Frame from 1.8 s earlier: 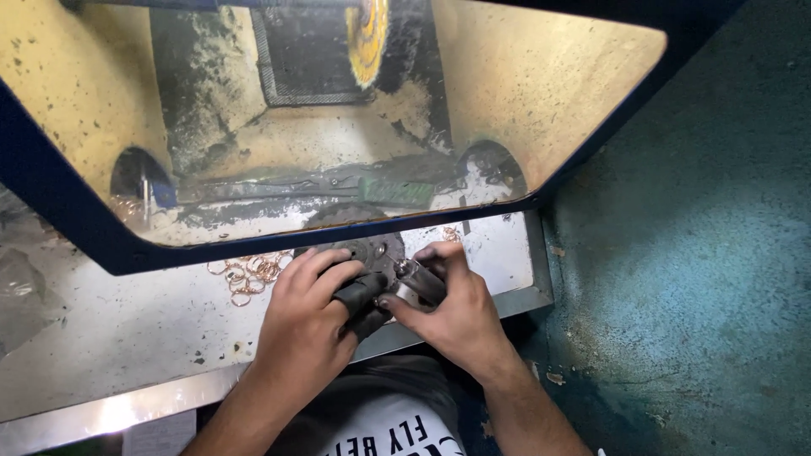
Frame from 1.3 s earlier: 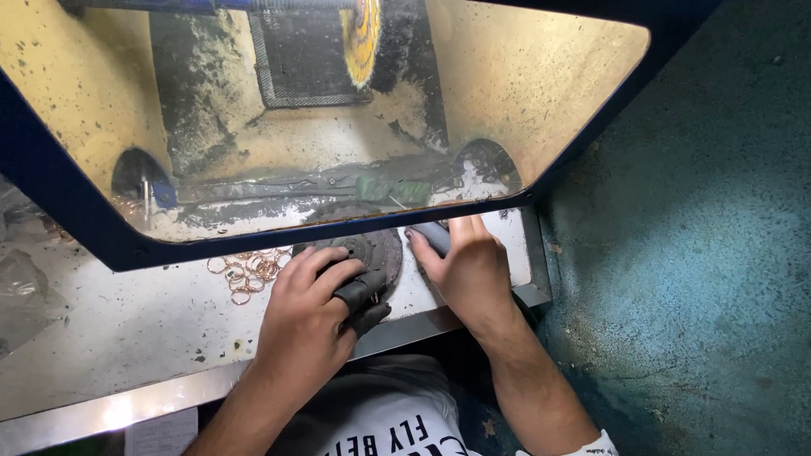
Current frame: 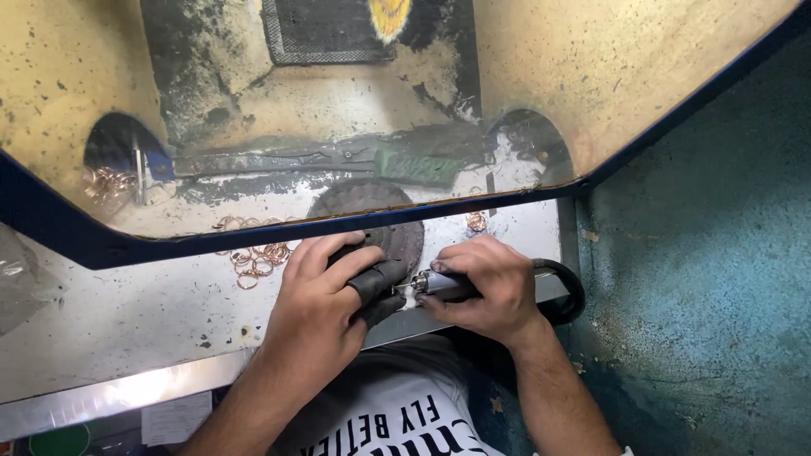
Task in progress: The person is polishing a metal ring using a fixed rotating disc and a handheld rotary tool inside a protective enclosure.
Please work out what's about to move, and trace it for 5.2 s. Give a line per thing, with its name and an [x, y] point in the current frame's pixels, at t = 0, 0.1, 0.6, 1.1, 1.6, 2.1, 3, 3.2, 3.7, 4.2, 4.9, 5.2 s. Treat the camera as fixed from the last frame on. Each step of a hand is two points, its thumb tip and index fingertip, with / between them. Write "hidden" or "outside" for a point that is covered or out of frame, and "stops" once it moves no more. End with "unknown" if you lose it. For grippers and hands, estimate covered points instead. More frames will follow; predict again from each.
gray handheld rotary tool: [446, 285] [446, 285] [445, 281] [445, 282] [445, 280] [444, 281] [444, 284] [446, 283] [446, 279] [451, 284] [480, 268] [478, 265]
left hand: [354, 311]/[390, 274] [358, 305]/[397, 267] [356, 306]/[384, 282] [357, 308]/[395, 269] [355, 308]/[393, 269] [369, 302]/[391, 269] [372, 300]/[395, 267] [355, 308]/[397, 267] [355, 309]/[374, 288] [369, 308]/[383, 275] [369, 309]/[370, 295] [365, 310]/[368, 306]
right hand: [418, 295]/[444, 263] [420, 295]/[444, 263] [418, 293]/[443, 260] [419, 293]/[442, 262] [418, 289]/[442, 263] [417, 291]/[442, 266] [418, 295]/[443, 265] [420, 296]/[443, 264] [420, 289]/[445, 261] [425, 290]/[446, 263] [451, 276]/[486, 256] [450, 281]/[486, 255]

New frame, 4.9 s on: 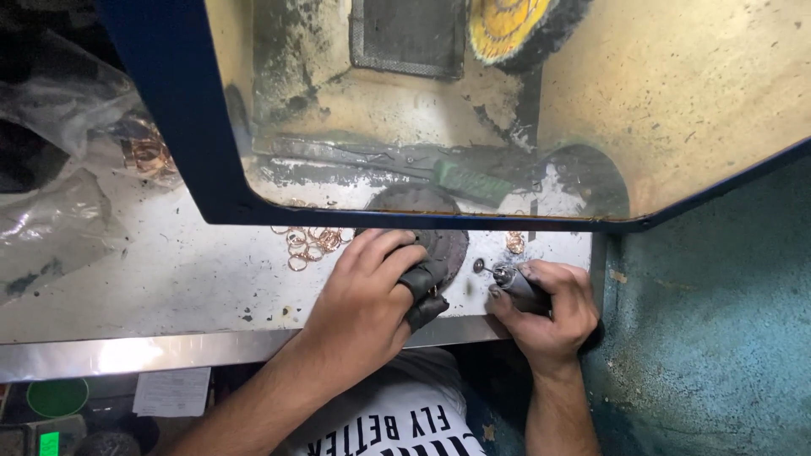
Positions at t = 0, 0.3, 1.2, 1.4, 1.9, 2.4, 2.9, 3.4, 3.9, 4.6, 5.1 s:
gray handheld rotary tool: [521, 286] [520, 283] [522, 286] [522, 289] [552, 292] [564, 245] [556, 266] [467, 266] [513, 269] [508, 250] [504, 240]
left hand: [408, 308]/[412, 294] [404, 308]/[408, 305] [405, 312]/[408, 279] [424, 309]/[413, 267] [342, 266]/[285, 252] [388, 325]/[384, 277] [384, 316]/[383, 275] [431, 324]/[429, 270] [425, 303]/[423, 275] [405, 306]/[416, 284] [415, 304]/[420, 282]
right hand: [492, 290]/[528, 276] [491, 294]/[528, 275] [494, 291]/[527, 277] [495, 290]/[527, 275] [523, 292]/[556, 278] [540, 243]/[565, 250] [525, 266]/[547, 246] [441, 286]/[459, 245] [466, 283]/[516, 243] [483, 248]/[518, 237] [477, 239]/[522, 217]

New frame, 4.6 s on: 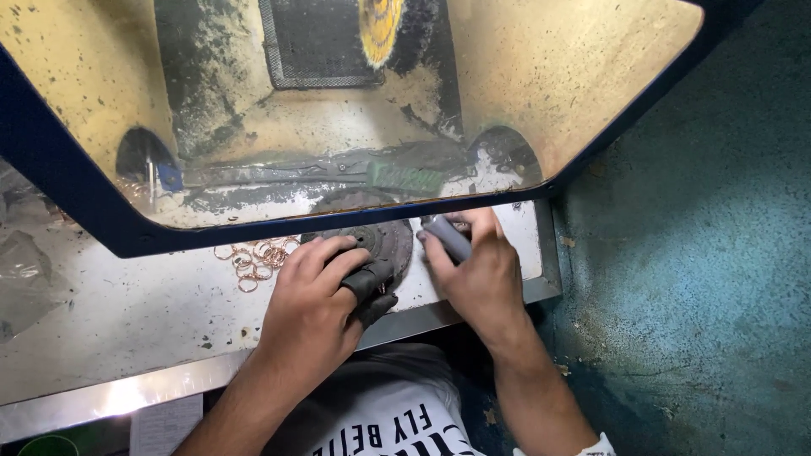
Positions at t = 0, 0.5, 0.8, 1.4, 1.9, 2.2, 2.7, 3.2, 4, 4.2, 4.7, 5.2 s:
gray handheld rotary tool: [449, 237] [446, 228] [454, 268] [429, 283] stops
left hand: [361, 308]/[366, 284] [369, 304]/[369, 282] [363, 302]/[366, 282] [350, 307]/[367, 289] [351, 309]/[371, 282] [348, 313]/[372, 279] [347, 311]/[375, 275] [351, 307]/[382, 270] [357, 304]/[361, 295] [363, 302]/[362, 295] [355, 306]/[362, 294] [346, 312]/[374, 277]
right hand: [425, 240]/[456, 223] [421, 232]/[458, 204] [436, 276]/[457, 251] [407, 291]/[425, 261] stops

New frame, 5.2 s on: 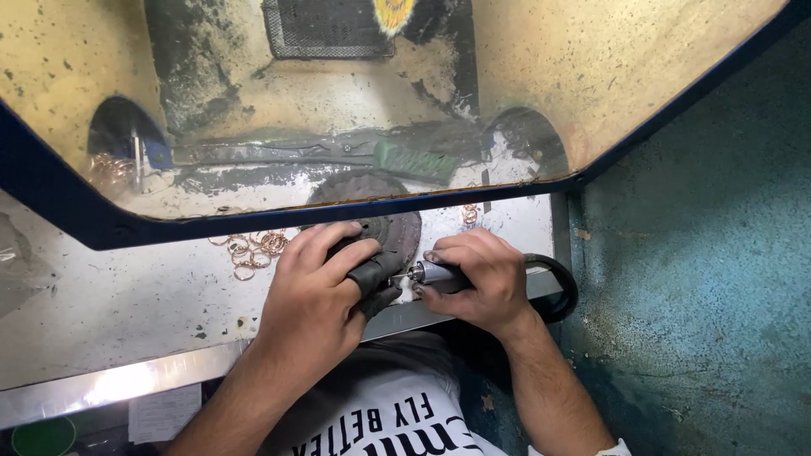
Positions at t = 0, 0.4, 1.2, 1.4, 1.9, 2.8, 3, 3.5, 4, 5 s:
gray handheld rotary tool: [442, 274] [440, 273] [496, 262] [488, 254] [486, 250] [421, 257] [398, 247] [403, 256] [347, 239] [496, 222]
small copper-colored ring: [392, 281] [391, 280] [393, 281] [389, 280] [402, 261] hidden hidden hidden hidden hidden
left hand: [349, 305]/[380, 269] [351, 305]/[383, 265] [370, 296]/[361, 298] [397, 296]/[371, 278] [386, 285]/[381, 260] [232, 325]/[204, 293] [234, 325]/[206, 296] [242, 329]/[220, 296] [241, 326]/[218, 293] [368, 305]/[360, 270]
right hand: [416, 287]/[436, 253] [415, 284]/[435, 252] [462, 270]/[502, 243] [464, 259]/[494, 242] [464, 255]/[491, 239] [415, 274]/[419, 269] [385, 261]/[397, 247] [395, 276]/[399, 261] [344, 251]/[340, 220] [476, 228]/[493, 207]

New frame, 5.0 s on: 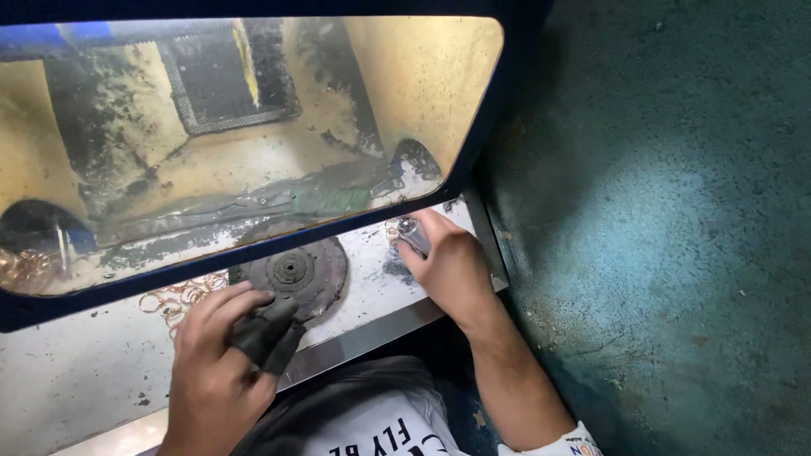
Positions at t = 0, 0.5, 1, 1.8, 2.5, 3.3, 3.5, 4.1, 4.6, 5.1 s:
gray handheld rotary tool: [416, 237] [363, 276] [332, 277] [345, 288] [385, 240] [399, 244] [396, 257] [368, 273] [371, 302] [363, 300]
small copper-colored ring: hidden [335, 290] [309, 303] [317, 308] [315, 311] hidden hidden hidden [317, 315] [318, 314]
left hand: [297, 336]/[282, 305] [288, 330]/[273, 295] [293, 342]/[279, 308] [296, 336]/[296, 312] [310, 332]/[307, 300] [309, 339]/[307, 306] [300, 348]/[313, 313] [289, 330]/[265, 331] [308, 333]/[310, 301] [299, 335]/[315, 293]
right hand: [399, 246]/[410, 224] [341, 291]/[348, 273] [317, 302]/[319, 269] [320, 309]/[334, 270] [363, 240]/[393, 232] [384, 258]/[395, 220] [384, 262]/[391, 230] [360, 281]/[363, 256] [344, 316]/[356, 284] [341, 313]/[349, 280]

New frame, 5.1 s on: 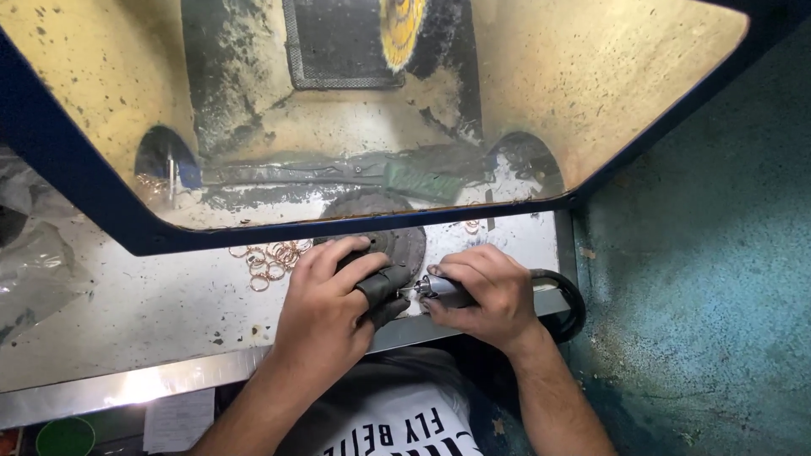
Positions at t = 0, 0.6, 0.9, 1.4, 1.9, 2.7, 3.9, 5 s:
gray handheld rotary tool: [447, 290] [449, 288] [448, 288] [447, 289] [444, 285] [444, 288] [447, 289] [489, 274]
left hand: [376, 310]/[402, 273] [368, 313]/[393, 281] [365, 311]/[398, 276] [375, 306]/[399, 276] [374, 308]/[399, 272] [364, 312]/[387, 281] [363, 319]/[396, 277] [395, 306]/[389, 280]
right hand: [421, 297]/[437, 267] [426, 296]/[438, 266] [422, 294]/[437, 266] [422, 296]/[436, 268] [419, 293]/[433, 266] [420, 292]/[433, 267] [423, 297]/[436, 269] [462, 280]/[488, 253]

